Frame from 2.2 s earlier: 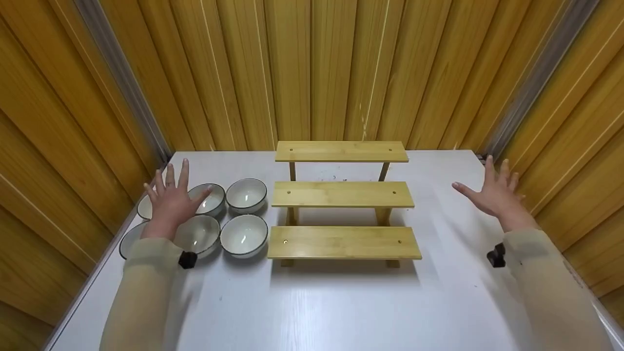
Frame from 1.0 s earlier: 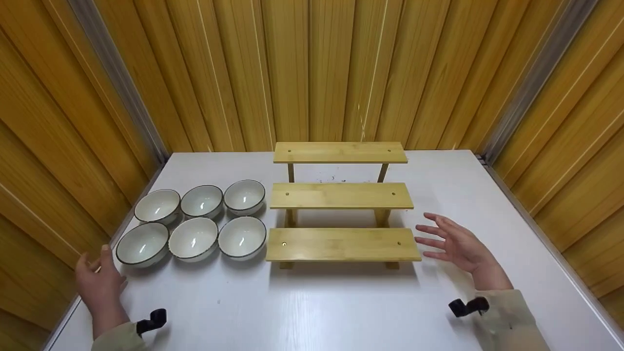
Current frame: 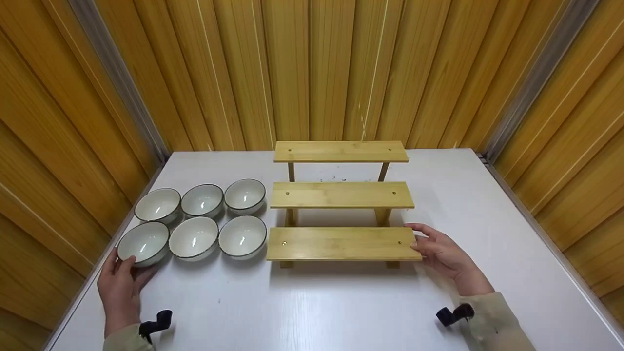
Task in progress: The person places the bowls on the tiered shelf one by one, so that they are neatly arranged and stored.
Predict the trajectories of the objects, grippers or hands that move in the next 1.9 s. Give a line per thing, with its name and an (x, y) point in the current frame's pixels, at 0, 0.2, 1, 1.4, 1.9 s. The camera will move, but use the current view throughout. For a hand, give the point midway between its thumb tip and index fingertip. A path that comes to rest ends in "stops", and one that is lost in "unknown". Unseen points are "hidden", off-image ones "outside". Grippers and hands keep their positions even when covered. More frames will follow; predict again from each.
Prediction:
white bowl with dark rim: (143, 245) (144, 245) (133, 231) (173, 195) (259, 156)
left hand: (128, 253) (128, 255) (116, 242) (154, 200) (240, 156)

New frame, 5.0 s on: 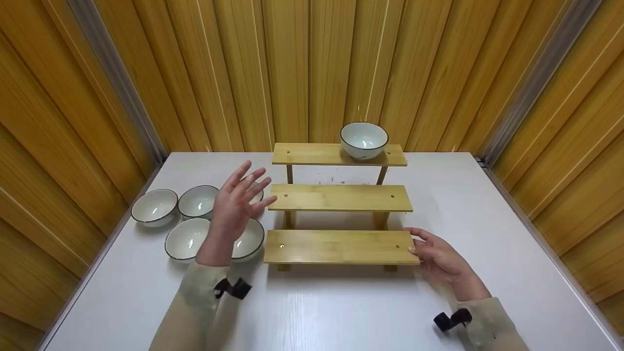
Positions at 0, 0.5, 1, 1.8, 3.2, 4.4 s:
white bowl with dark rim: (189, 240) (189, 240) (189, 240) (190, 240) (230, 188) (311, 138)
left hand: (257, 172) (175, 204) (142, 237) (179, 243) (216, 186) (300, 138)

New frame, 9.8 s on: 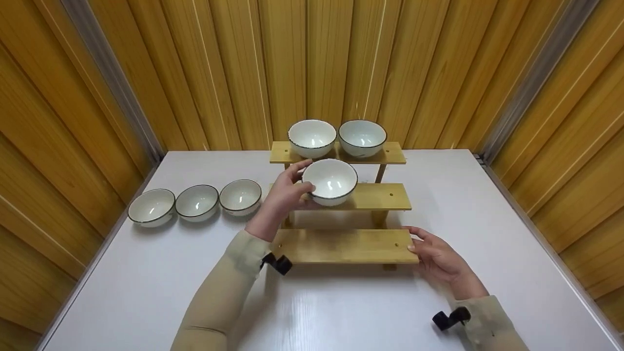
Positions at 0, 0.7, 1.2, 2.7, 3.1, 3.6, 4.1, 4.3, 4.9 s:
white bowl with dark rim: (330, 181) (361, 183) stops
left hand: (318, 177) (351, 178) (354, 177) (255, 191) (200, 202) (137, 217) (136, 219) (140, 218) (137, 223)

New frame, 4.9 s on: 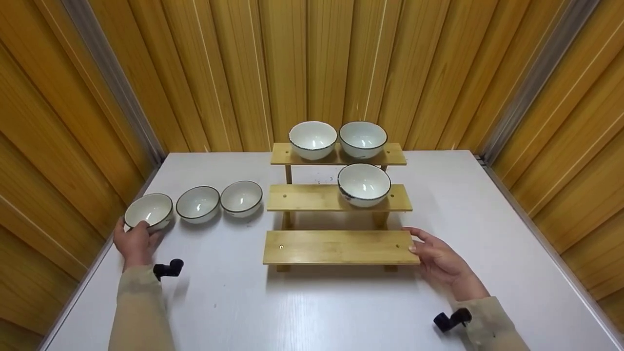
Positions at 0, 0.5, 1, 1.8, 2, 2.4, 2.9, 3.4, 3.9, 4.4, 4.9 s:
white bowl with dark rim: (149, 213) (149, 206) (184, 187) (266, 183) (286, 185) (303, 183) (310, 184) stops
left hand: (138, 225) (137, 219) (168, 195) (253, 185) (272, 184) (291, 181) (299, 180) (291, 180) (272, 180) (221, 185) (176, 195)

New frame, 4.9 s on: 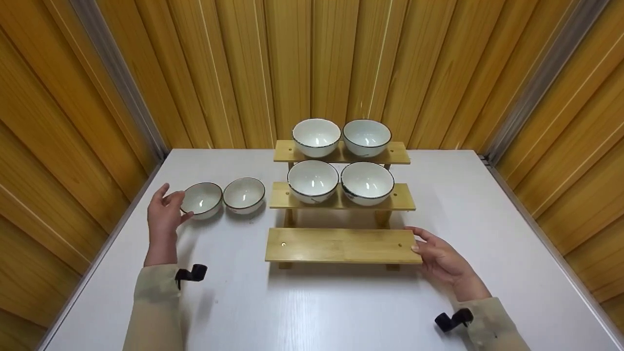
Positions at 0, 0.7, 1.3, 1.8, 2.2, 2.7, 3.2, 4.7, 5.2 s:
white bowl with dark rim: (202, 201) (200, 201) (200, 201) (195, 203) (202, 202) (246, 214) (301, 231) (372, 236) (371, 236)
left hand: (179, 191) (184, 205) (188, 208) (183, 209) (189, 206) (232, 212) (289, 227) (358, 225) (319, 226)

